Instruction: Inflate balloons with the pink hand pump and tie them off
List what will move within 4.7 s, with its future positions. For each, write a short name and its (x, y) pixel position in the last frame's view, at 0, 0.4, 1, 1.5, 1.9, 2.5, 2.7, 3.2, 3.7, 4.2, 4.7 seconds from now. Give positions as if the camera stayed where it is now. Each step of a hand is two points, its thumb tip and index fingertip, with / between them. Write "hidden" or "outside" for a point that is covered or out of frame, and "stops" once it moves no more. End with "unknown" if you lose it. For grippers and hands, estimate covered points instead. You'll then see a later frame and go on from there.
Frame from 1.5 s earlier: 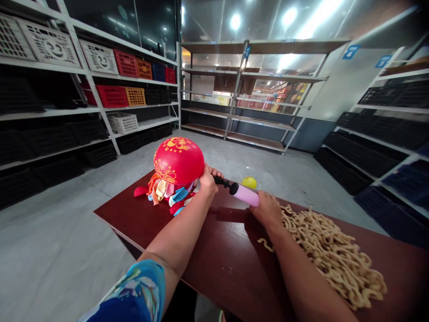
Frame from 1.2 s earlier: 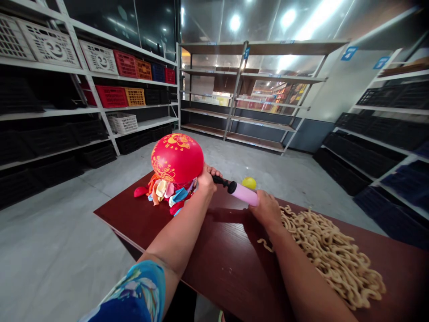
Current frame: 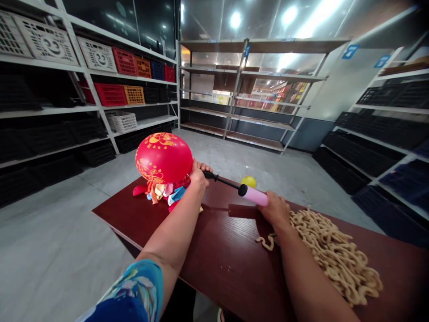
red balloon with gold print: (164, 158) (179, 156) (166, 149) (173, 139) (179, 141) (161, 139) (172, 141) (179, 162) (172, 156) (211, 154) (243, 168)
pink hand pump: (249, 193) (238, 192) (243, 194) (245, 188) (242, 188) (246, 189) (247, 191) (247, 192) (256, 206) (269, 228) (269, 228)
left hand: (195, 158)/(198, 168) (207, 159)/(211, 173) (201, 155)/(204, 165) (206, 147)/(208, 158) (208, 150)/(209, 160) (199, 146)/(199, 156) (206, 150)/(207, 161) (210, 166)/(212, 176) (204, 166)/(206, 175) (233, 181)/(227, 187) (240, 193)/(239, 190)
right hand: (261, 204)/(264, 197) (246, 206)/(250, 197) (252, 205)/(255, 197) (257, 202)/(258, 196) (254, 204)/(255, 198) (255, 205)/(257, 199) (254, 205)/(257, 199) (240, 204)/(249, 188) (234, 208)/(235, 199) (234, 197)/(235, 188) (245, 204)/(244, 189)

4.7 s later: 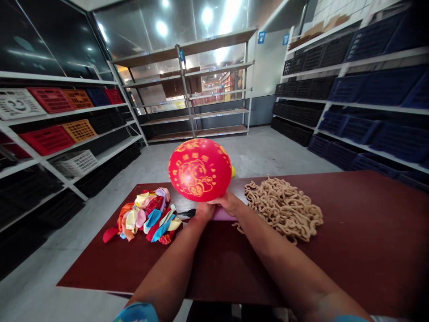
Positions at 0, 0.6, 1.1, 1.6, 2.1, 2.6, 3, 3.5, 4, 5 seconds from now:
red balloon with gold print: (200, 170) (218, 168) (223, 165) (227, 166) (218, 163) (206, 168) (183, 170) (202, 164) stops
short piece of beige rope: hidden hidden hidden hidden hidden hidden hidden (258, 191) (217, 192) (214, 183)
left hand: (207, 192)/(205, 190) (217, 195)/(218, 200) (214, 196)/(218, 202) (212, 196)/(212, 203) (217, 199)/(217, 201) (199, 192)/(196, 195) (199, 190)/(196, 193) (204, 187)/(204, 190) unknown
right hand: (208, 202)/(205, 188) (212, 190)/(214, 183) (211, 192)/(216, 196) (212, 193)/(211, 198) (211, 192)/(213, 193) (248, 191)/(249, 188) (288, 210)/(287, 207) (261, 191)/(260, 191) (223, 185)/(220, 186) (221, 178)/(221, 175)

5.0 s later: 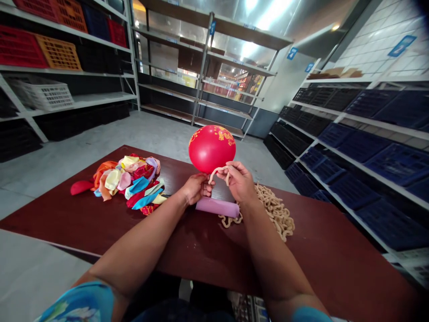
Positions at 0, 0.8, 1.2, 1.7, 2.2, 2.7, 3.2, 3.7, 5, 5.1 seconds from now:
red balloon with gold print: (212, 148) (214, 145) (198, 150) (233, 147) (216, 141) (210, 154) (203, 152) (208, 145) (205, 152) (206, 150)
short piece of beige rope: (217, 170) (193, 171) (194, 171) (199, 172) (202, 171) (201, 179) (202, 174) (205, 178) stops
left hand: (208, 175)/(210, 178) (205, 172)/(205, 178) (200, 171)/(195, 173) (205, 172)/(201, 175) (203, 170)/(201, 172) (197, 167)/(198, 177) (200, 170)/(201, 177) stops
right hand: (230, 167)/(230, 164) (189, 165)/(189, 159) (208, 164)/(205, 172) (206, 174)/(200, 171) (206, 173)/(204, 174) (202, 177)/(200, 177) (203, 176)/(202, 175) (204, 178)/(207, 177) (205, 174)/(204, 172) (205, 174)/(204, 173)

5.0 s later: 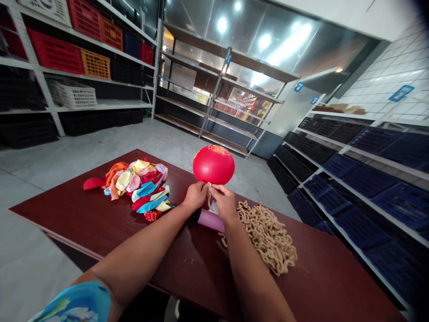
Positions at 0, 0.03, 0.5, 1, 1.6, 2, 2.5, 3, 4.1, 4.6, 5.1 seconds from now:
red balloon with gold print: (214, 165) (215, 164) (211, 166) (206, 170) (208, 171) (218, 169) (223, 173) hidden hidden hidden hidden
short piece of beige rope: (210, 192) (210, 192) (209, 193) (217, 195) (218, 195) (217, 182) (217, 187) hidden hidden hidden hidden
pale green-white balloon: hidden hidden hidden hidden hidden hidden hidden hidden (198, 194) (209, 189) (208, 184)
left hand: (209, 183)/(209, 191) (209, 183)/(209, 191) (210, 184)/(209, 192) (217, 191)/(211, 200) (214, 197)/(212, 200) (213, 180)/(214, 184) (190, 174)/(191, 174) (169, 191)/(169, 187) (206, 189)/(202, 187) (201, 177)/(207, 197) (206, 171)/(218, 177)

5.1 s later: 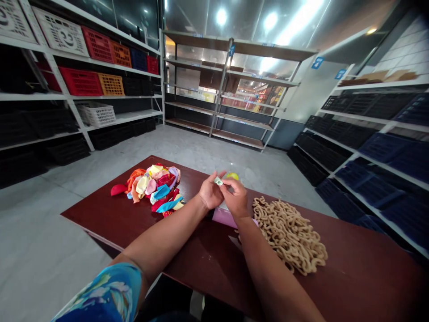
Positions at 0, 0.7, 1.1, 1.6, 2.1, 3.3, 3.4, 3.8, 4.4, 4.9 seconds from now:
pink hand pump: (223, 216) (225, 210) (228, 194) (224, 193) (223, 193) (221, 190) (224, 191) (225, 189) stops
pale green-white balloon: (219, 182) (181, 168) (177, 167) (182, 169) (184, 173) (175, 167) (167, 159) (178, 137) (170, 134) (179, 137)
left hand: (215, 170)/(229, 174) (190, 161)/(193, 159) (183, 161)/(186, 159) (190, 162)/(192, 160) (199, 163)/(196, 163) (185, 151)/(189, 165) (179, 148)/(184, 162) (198, 140)/(200, 156) (194, 134)/(194, 151) (201, 139)/(200, 155)
right hand: (223, 184)/(221, 181) (230, 222)/(231, 211) (230, 205)/(236, 197) (227, 204)/(233, 198) (225, 204)/(232, 198) (231, 202)/(234, 198) (234, 202)/(236, 198) (231, 202)/(234, 197) (237, 199)/(238, 193) (234, 199)/(234, 194)

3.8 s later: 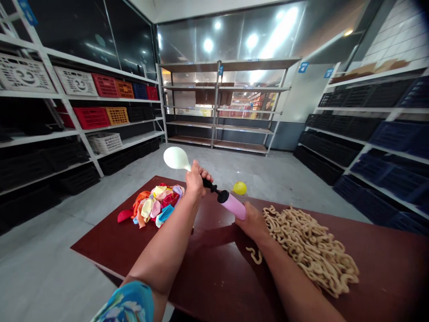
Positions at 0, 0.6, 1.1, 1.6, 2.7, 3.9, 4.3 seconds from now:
pale green-white balloon: (176, 158) (168, 157) (177, 158) (160, 152) (167, 147) (162, 141) (181, 149)
left hand: (196, 159)/(199, 173) (190, 154)/(193, 170) (198, 157)/(199, 173) (186, 151)/(188, 168) (194, 163)/(192, 155) (199, 165)/(194, 167) (210, 170)/(205, 172)

